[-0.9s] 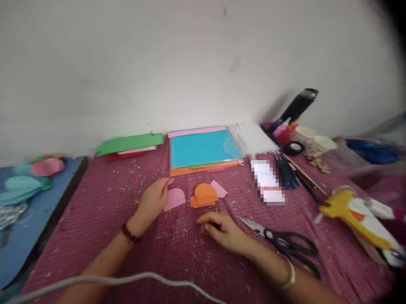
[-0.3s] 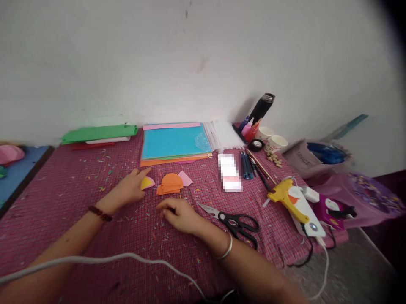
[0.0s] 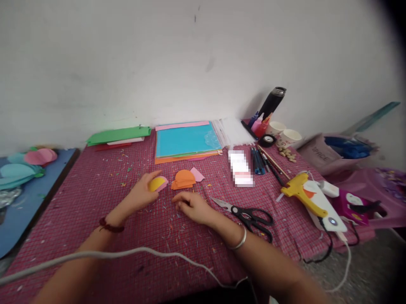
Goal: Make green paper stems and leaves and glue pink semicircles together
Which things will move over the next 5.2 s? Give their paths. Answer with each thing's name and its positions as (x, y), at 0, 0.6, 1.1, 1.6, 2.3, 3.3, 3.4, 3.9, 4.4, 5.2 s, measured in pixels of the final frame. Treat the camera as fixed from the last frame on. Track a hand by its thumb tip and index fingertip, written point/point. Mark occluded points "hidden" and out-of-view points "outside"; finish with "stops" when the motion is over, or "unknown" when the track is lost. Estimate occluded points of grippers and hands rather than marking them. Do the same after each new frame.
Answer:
yellow paper semicircle: (156, 183) (176, 202) (172, 202) (163, 195) (151, 187) (160, 186) (162, 188) (156, 193) (127, 194) (130, 198)
large pink paper semicircle: (164, 182) (181, 198) (173, 196) (170, 201) (157, 180) (164, 185) (166, 187) (157, 182) (133, 186) (135, 186)
bunch of orange paper semicircles: (183, 179) (183, 179) (183, 179) (183, 180) (176, 181) (172, 191) (175, 190) (172, 190) (167, 145) (167, 145)
small pink paper piece: (197, 174) (197, 174) (197, 174) (197, 174) (197, 174) (197, 174) (197, 174) (197, 174) (197, 174) (191, 153)
left hand: (156, 191)/(161, 172) (169, 210)/(180, 183) (171, 200)/(172, 203) (167, 203)/(175, 198) (154, 190)/(157, 182) (164, 187)/(166, 182) (166, 189)/(167, 187) (158, 189)/(161, 185) (127, 191)/(134, 185) (126, 192)/(136, 189)
right hand: (180, 204)/(172, 204) (181, 191)/(174, 197) (178, 197)/(176, 197) (193, 186)/(186, 173) (180, 183)/(180, 177) (178, 188)/(163, 181) (184, 189)/(169, 179) (175, 184)/(170, 180) (172, 140)/(175, 137) (193, 154)/(191, 157)

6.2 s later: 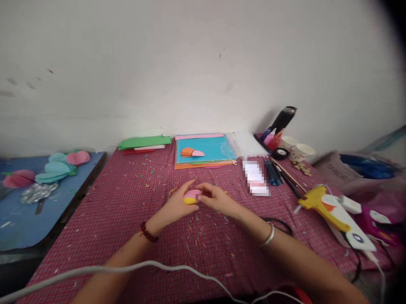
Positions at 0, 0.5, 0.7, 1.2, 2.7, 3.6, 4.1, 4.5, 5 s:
yellow paper semicircle: (190, 201) (185, 189) (178, 192) (174, 185) (187, 191) (187, 197) stops
large pink paper semicircle: (193, 194) (201, 187) (203, 184) (200, 188) (200, 186) (203, 192) stops
left hand: (198, 207)/(197, 181) (187, 194)/(188, 188) (176, 192)/(180, 189) (173, 190)/(171, 181) (185, 193)/(186, 188) (187, 160)/(192, 154) (189, 157)/(197, 153) (190, 150)/(197, 144) (186, 154)/(194, 148)
right hand: (197, 198)/(195, 195) (207, 187)/(211, 192) (210, 184)/(214, 190) (207, 187)/(211, 193) (202, 186)/(202, 186) (209, 170)/(205, 164) (207, 171)/(202, 166) (206, 172)/(202, 167) (207, 166)/(202, 158)

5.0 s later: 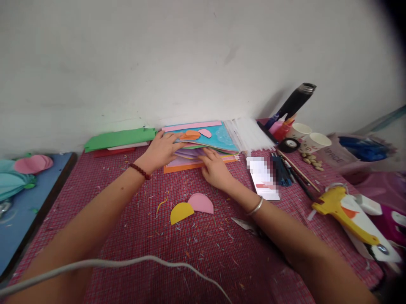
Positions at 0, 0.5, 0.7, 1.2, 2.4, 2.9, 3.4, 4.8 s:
left hand: (176, 154)/(186, 145) (187, 150)/(189, 140) (185, 139)/(188, 136) (187, 145)/(188, 145) (184, 145)/(182, 135) (182, 144)/(183, 140) (177, 153)/(185, 150) (176, 145)/(188, 140)
right hand: (205, 167)/(197, 157) (205, 165)/(198, 159) (205, 165)/(197, 161) (203, 165)/(197, 161) (202, 148)/(196, 136) (198, 168)/(193, 166) (197, 168)/(195, 160) (199, 174)/(193, 166)

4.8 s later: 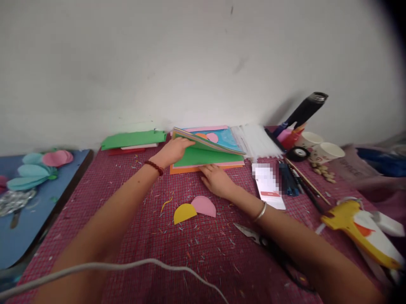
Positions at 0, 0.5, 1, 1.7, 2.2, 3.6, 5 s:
stack of colored paper with blue top sheet: (209, 141) (208, 144) (207, 145) (205, 149) stops
notched green paper sheet: (134, 139) (134, 139) (134, 139) (132, 138) (146, 149) (135, 209) (118, 249)
left hand: (183, 147)/(194, 143) (183, 153)/(187, 152) (183, 147)/(184, 148) (154, 144)/(149, 132) (166, 159)/(172, 147) (73, 240)/(79, 244) (123, 255)/(127, 235)
right hand: (203, 176)/(197, 168) (206, 173)/(203, 169) (206, 163)/(202, 159) (200, 176)/(194, 173) (187, 167)/(183, 167) (178, 168)/(176, 171) (204, 200)/(204, 199)

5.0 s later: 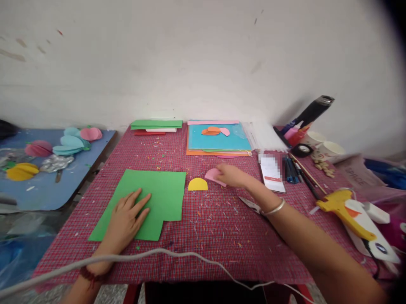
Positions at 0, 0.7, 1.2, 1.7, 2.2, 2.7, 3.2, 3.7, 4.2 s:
large pink paper semicircle: (214, 176) (199, 176) (191, 140) stops
notched green paper sheet: (146, 203) (149, 202) (147, 209) (148, 204) (204, 186) (206, 194) (208, 194) stops
black-handled scissors: (259, 210) hidden hidden hidden hidden hidden (278, 224) (270, 236) (259, 253)
left hand: (148, 209)/(151, 196) (128, 204)/(123, 193) (125, 203)/(111, 190) (127, 183)/(127, 179) (182, 169)/(182, 165) (208, 198)/(209, 179) (200, 190)/(203, 185) (186, 253)/(191, 255) (183, 242)/(188, 237)
right hand: (217, 177)/(216, 177) (204, 174)/(195, 168) (195, 138)/(191, 136) (179, 192)/(173, 181) (233, 175)/(230, 158) (209, 197)/(206, 180) (292, 238)/(283, 227) unknown

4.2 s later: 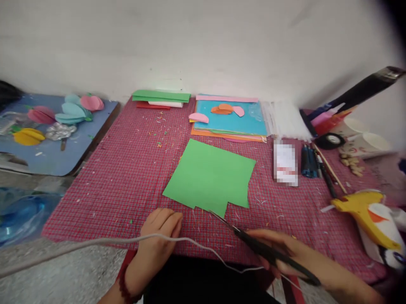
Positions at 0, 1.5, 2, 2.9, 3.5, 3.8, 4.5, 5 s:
notched green paper sheet: (211, 177) (211, 177) (211, 177) (189, 171) (203, 201) (204, 189) (205, 190) (205, 186)
black-handled scissors: (257, 245) (239, 212) (232, 210) (262, 199) (298, 186) (276, 183) (265, 178) (272, 183)
left hand: (178, 221)/(183, 217) (200, 199)/(202, 206) (199, 204)/(203, 213) (174, 159)/(182, 161) (166, 154)/(173, 166) (176, 147)/(183, 159) (184, 149)/(188, 160) (183, 140)/(189, 150)
right hand: (270, 269)/(241, 237) (241, 217)/(222, 215) (237, 211)/(220, 212) unknown

